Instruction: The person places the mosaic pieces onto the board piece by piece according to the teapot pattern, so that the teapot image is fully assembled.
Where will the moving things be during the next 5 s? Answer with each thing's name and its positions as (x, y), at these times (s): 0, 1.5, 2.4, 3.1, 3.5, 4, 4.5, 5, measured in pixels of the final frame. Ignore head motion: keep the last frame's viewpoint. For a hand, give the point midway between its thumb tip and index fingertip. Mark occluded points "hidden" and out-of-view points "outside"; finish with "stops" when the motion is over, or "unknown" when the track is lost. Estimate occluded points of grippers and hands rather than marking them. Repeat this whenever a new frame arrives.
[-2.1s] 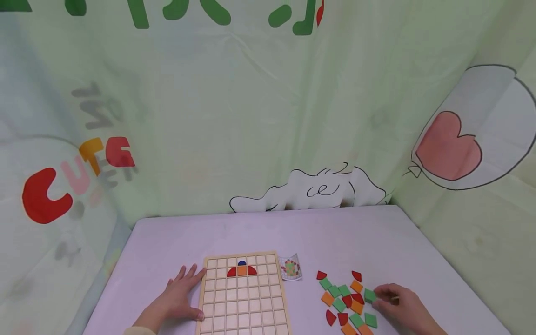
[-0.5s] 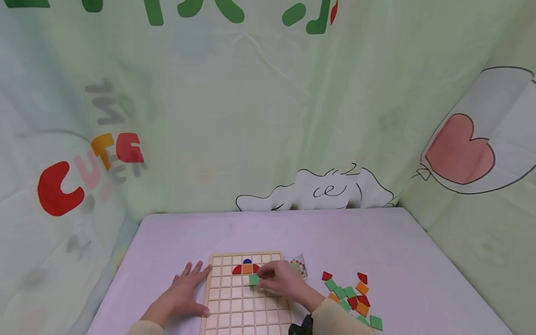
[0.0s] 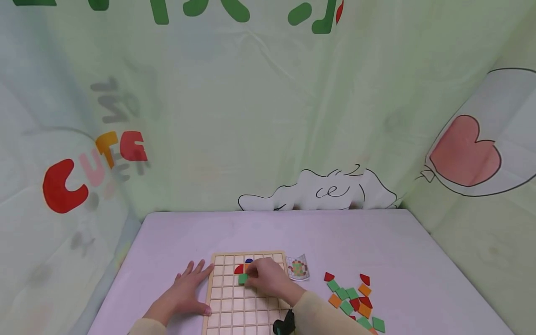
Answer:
green square tile: (352, 293) (352, 293) (352, 293) (352, 293) (352, 293) (351, 292) (347, 288) (320, 279)
right hand: (258, 280) (255, 279) (333, 259) (364, 286) (366, 293) (365, 293) (361, 289) (334, 282)

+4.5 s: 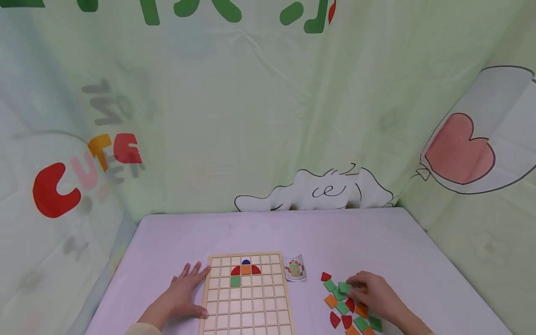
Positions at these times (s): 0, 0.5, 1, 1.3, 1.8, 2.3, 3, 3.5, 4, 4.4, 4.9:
green square tile: (343, 288) (316, 280) (286, 276) (268, 277) (253, 279) (248, 280) stops
right hand: (357, 289) (331, 282) (300, 278) (283, 277) (268, 280) (263, 281) (261, 280) (261, 280) (261, 280) (269, 279) (300, 275)

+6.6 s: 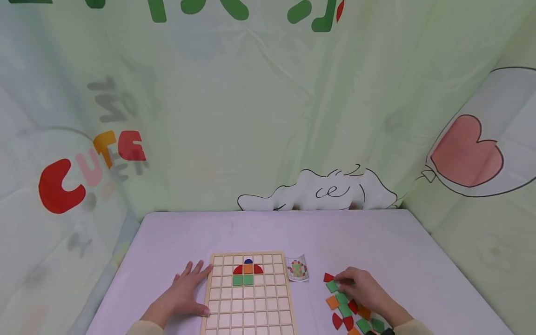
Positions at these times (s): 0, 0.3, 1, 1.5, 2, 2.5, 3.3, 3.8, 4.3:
green square tile: (332, 286) (332, 286) (333, 284) (328, 282) (310, 274) (285, 269) (262, 277) stops
right hand: (347, 284) (345, 285) (346, 285) (341, 281) (322, 275) (299, 270) (276, 278) stops

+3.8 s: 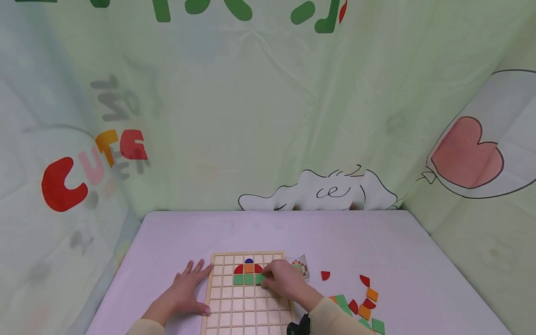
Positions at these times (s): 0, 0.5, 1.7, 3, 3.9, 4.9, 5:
right hand: (274, 279) (274, 280) (274, 279) (278, 279) (276, 270) (343, 281) (349, 283)

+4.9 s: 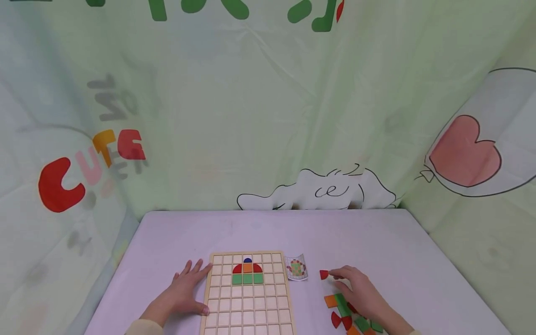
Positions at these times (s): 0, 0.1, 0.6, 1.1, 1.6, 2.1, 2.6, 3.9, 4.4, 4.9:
green square tile: (340, 299) (340, 299) (340, 299) (339, 298) (338, 294) (338, 294) (338, 293) (302, 288) (279, 290) (264, 288)
right hand: (342, 280) (347, 282) (352, 296) (351, 297) (349, 294) (351, 294) (351, 294) (315, 289) (293, 291) (276, 288)

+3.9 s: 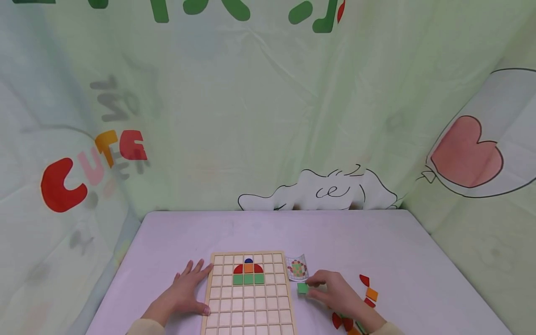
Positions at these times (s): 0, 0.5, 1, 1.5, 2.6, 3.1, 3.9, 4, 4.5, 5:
green square tile: (303, 288) (280, 290) (265, 288) (253, 290) (249, 290) stops
right hand: (316, 289) (293, 291) (277, 289) (268, 290) (264, 291) (264, 291) (281, 284) (288, 283) (326, 283) (340, 296)

